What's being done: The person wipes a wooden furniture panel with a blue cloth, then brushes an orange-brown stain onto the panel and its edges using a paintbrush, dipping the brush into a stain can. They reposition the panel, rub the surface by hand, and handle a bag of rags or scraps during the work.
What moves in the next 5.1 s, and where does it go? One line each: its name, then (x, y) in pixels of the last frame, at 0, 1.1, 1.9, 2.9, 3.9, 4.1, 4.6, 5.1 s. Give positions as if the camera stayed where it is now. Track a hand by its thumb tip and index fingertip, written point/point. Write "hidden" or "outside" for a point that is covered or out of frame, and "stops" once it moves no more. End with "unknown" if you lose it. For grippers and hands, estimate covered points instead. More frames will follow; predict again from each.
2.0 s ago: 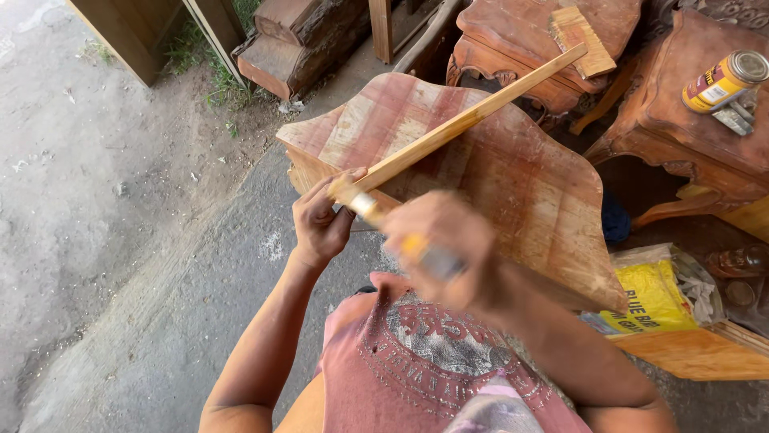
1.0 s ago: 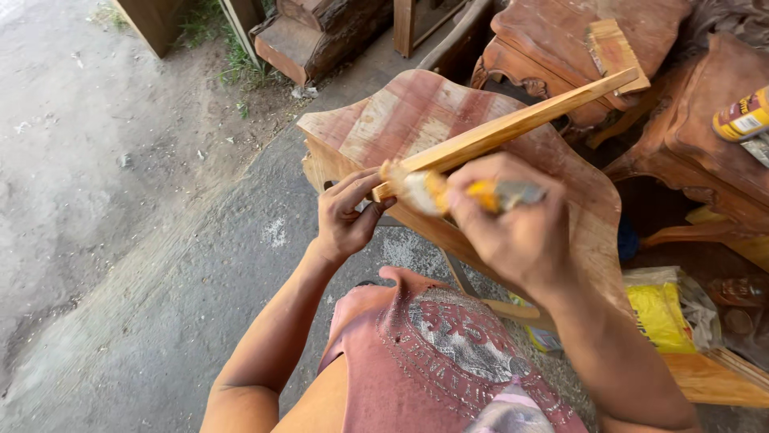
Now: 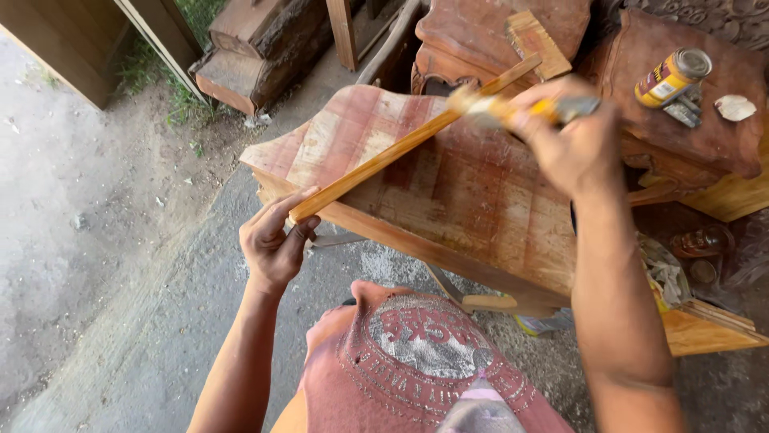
rectangular wooden panel: (415, 140) (397, 139) (336, 123) (462, 205) stops
yellow-handled paintbrush: (519, 109) (544, 46) (553, 205) (640, 370) (572, 278) (632, 230) (638, 257) (679, 307)
left hand: (316, 215)/(307, 193) (306, 203)/(294, 183) (254, 108)/(251, 96) (374, 255)/(393, 242) (327, 237)/(325, 216) (309, 241)/(304, 220) (446, 271)/(446, 245) (582, 318)/(579, 308)
right hand: (527, 108)/(531, 104) (545, 38)/(542, 37) (561, 205)/(569, 199) (656, 390)/(672, 385) (567, 279)/(580, 278) (628, 236)/(641, 232) (639, 267)/(647, 260) (672, 339)/(689, 319)

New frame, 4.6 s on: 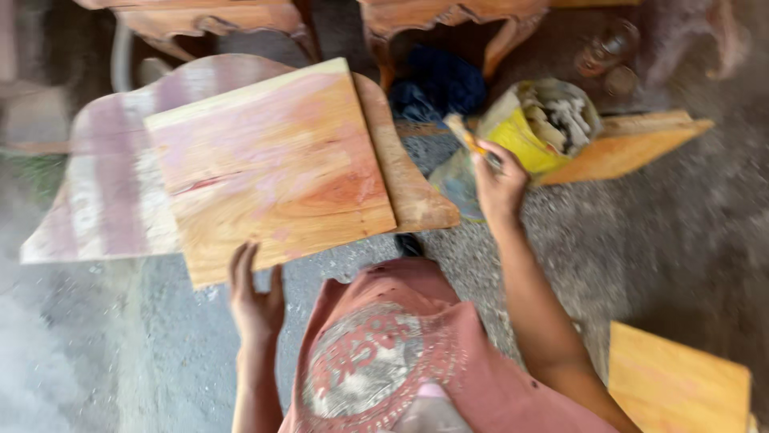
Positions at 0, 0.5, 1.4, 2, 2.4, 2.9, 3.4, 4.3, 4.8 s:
yellow-handled paintbrush: (473, 144) (493, 203) (558, 152) (552, 143) (534, 158) (493, 192) (330, 296) (83, 372) (54, 236)
orange stain can: (604, 51) (604, 51) (604, 51) (604, 51) (584, 58) (612, 56) (541, 53) outside outside
round brown can lid: (620, 82) (620, 82) (613, 83) (619, 61) (586, 54) (626, 39) (569, 5) outside hidden
left hand: (276, 267)/(256, 247) (418, 250)/(424, 233) (575, 166)/(555, 163) (579, 154)/(552, 154) (561, 168)/(538, 169) (519, 202)/(502, 202) (356, 304)/(350, 299) (112, 372)/(118, 364) (80, 263)/(82, 256)
right hand: (478, 155)/(483, 143) (501, 235)/(499, 215) (590, 95)/(617, 66) (598, 75)/(635, 36) (562, 76)/(593, 33) (602, 66)/(631, 9) (550, 63)/outside outside outside

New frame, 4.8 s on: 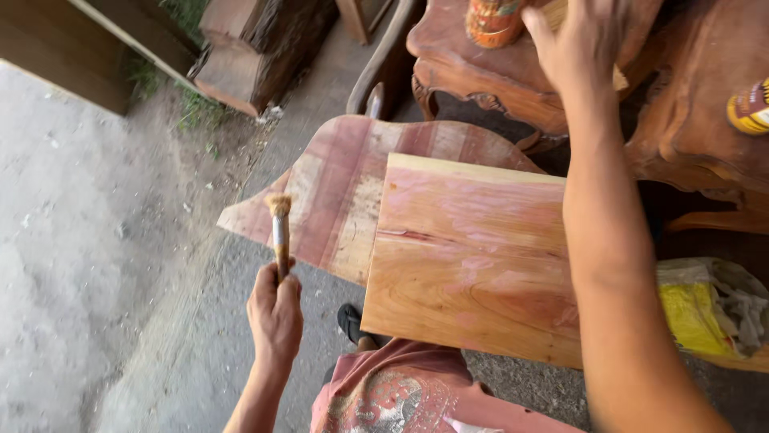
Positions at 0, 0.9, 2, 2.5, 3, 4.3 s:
right hand: (534, 31)/outside (543, 236)/(544, 240) (604, 346)/(625, 339) outside (708, 246)/(727, 240) (514, 364)/(524, 355)

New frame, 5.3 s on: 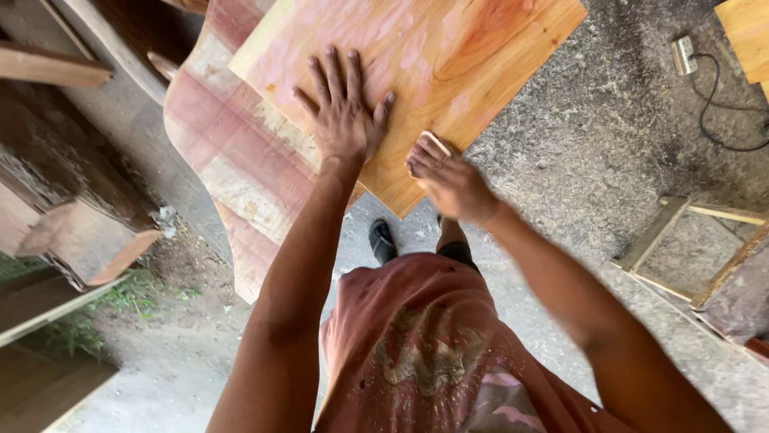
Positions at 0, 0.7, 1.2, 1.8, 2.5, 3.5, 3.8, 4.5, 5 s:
whitish sandpaper piece: (434, 146) (438, 143) (524, 49) (493, 96) (519, 85) (451, 139) (556, 26) outside (476, 46)
right hand: (440, 158)/(437, 150) (443, 156)/(434, 145) (473, 102)/(466, 90) (484, 125)/(470, 112) (493, 128)/(485, 122) (442, 168)/(439, 150) (519, 70)/(513, 48) (506, 15)/(507, 3) (496, 23)/(497, 15)

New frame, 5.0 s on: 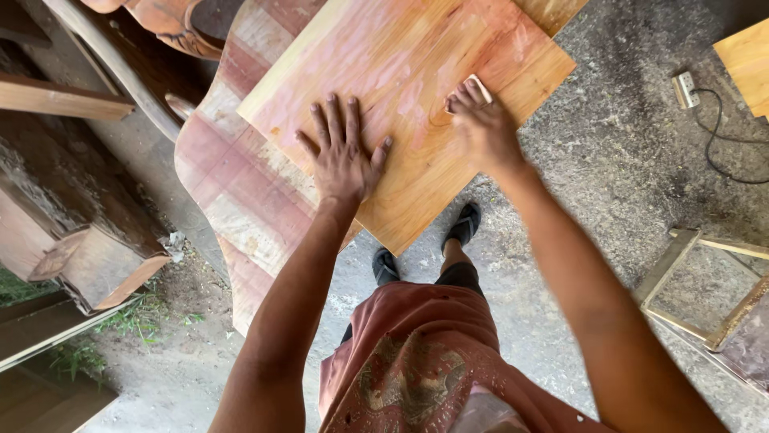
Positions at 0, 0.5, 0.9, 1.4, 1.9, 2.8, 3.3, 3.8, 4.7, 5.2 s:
rectangular wooden panel: (406, 96) (406, 96) (406, 96) (406, 96) (406, 96) (406, 96) (406, 96) (406, 96) (405, 83) (386, 87)
whitish sandpaper piece: (472, 91) (494, 67) (498, 63) (465, 85) (395, 133) (508, 8) (430, 72) (412, 89) (476, 147) outside
left hand: (390, 137)/(350, 95) (366, 127)/(343, 98) (374, 129)/(344, 101) (379, 131)/(346, 101) (379, 131)/(348, 104) (375, 129)/(347, 104) (378, 134)/(350, 110) (377, 134)/(351, 110) (347, 129)/(315, 103) (355, 60)/(291, 59)
right hand: (492, 72)/(492, 64) (469, 105)/(458, 92) (454, 111)/(446, 102) (444, 111)/(444, 92) (401, 149)/(395, 127) (450, 39)/(454, 41) (449, 60)/(452, 37) (415, 97)/(412, 82) (475, 185)/(466, 176) outside

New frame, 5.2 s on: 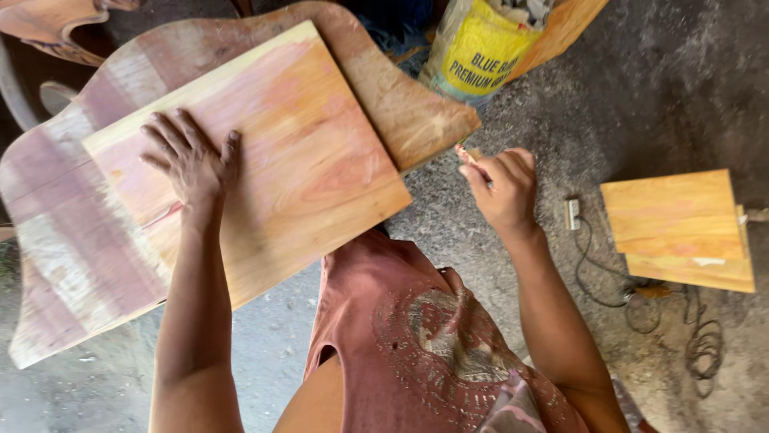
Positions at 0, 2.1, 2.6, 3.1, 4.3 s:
rectangular wooden panel: (246, 168) (253, 197) stops
yellow sack of scraps: (487, 48) (487, 48) (487, 48) (487, 48) (485, 21)
left hand: (237, 128)/(175, 106) (355, 55)/(349, 66) (358, 67)/(353, 78) (341, 60)/(334, 67) (485, 15)/(466, 51)

